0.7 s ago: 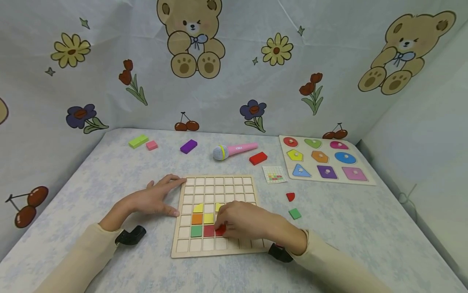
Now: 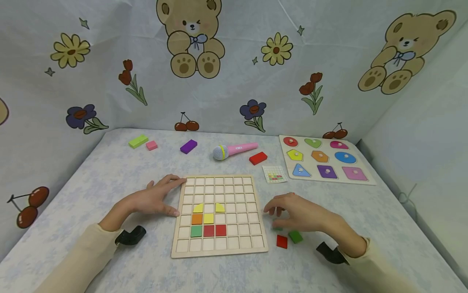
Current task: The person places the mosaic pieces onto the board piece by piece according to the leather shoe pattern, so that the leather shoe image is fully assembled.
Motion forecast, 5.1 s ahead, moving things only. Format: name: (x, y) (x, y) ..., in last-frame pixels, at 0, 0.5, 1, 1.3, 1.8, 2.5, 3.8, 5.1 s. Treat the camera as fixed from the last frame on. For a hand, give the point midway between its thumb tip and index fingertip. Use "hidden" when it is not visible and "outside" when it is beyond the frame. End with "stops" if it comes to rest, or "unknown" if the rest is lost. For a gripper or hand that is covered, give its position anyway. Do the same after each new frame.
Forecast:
bright green square mosaic tile: (295, 236) (295, 236) (295, 234) (293, 230) (275, 218) (233, 221) (232, 230) (232, 230)
right hand: (271, 222) (300, 234) (301, 235) (299, 230) (280, 219) (239, 221) (239, 228) (280, 227)

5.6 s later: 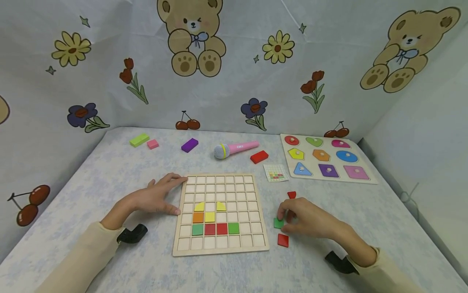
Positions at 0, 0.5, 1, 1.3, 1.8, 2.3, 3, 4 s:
sea green square mosaic tile: hidden hidden hidden (300, 210) (297, 208) (274, 208) (245, 227) (245, 228)
right hand: (283, 228) (285, 228) (291, 226) (297, 218) (297, 212) (275, 211) (246, 233) (278, 222)

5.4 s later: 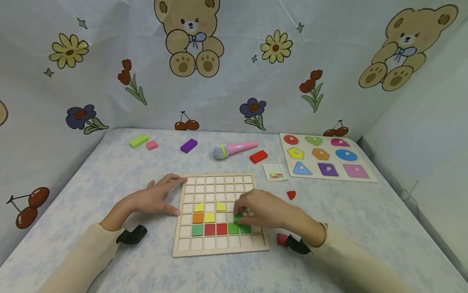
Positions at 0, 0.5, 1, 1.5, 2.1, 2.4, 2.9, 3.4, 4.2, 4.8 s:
sea green square mosaic tile: (238, 217) (221, 217) stops
red square mosaic tile: (282, 239) (282, 239) (282, 239) (282, 239) (282, 239) (282, 239) (280, 237) (258, 223) (232, 216) (232, 216)
right hand: (240, 223) (223, 222) (224, 223) (230, 224) (278, 246) (282, 248) (281, 243) (260, 228) (234, 220) (244, 215)

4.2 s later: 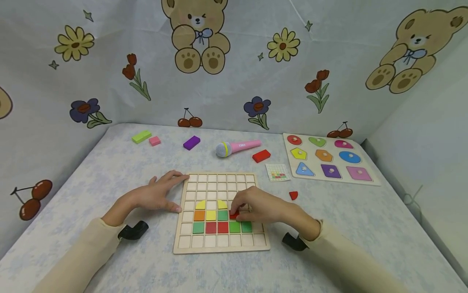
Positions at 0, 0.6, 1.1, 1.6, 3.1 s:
red quarter-circle mosaic tile: (293, 195) (293, 195) (293, 195) (293, 193) (246, 213)
right hand: (236, 219) (246, 215) (286, 195) (292, 197) (246, 214)

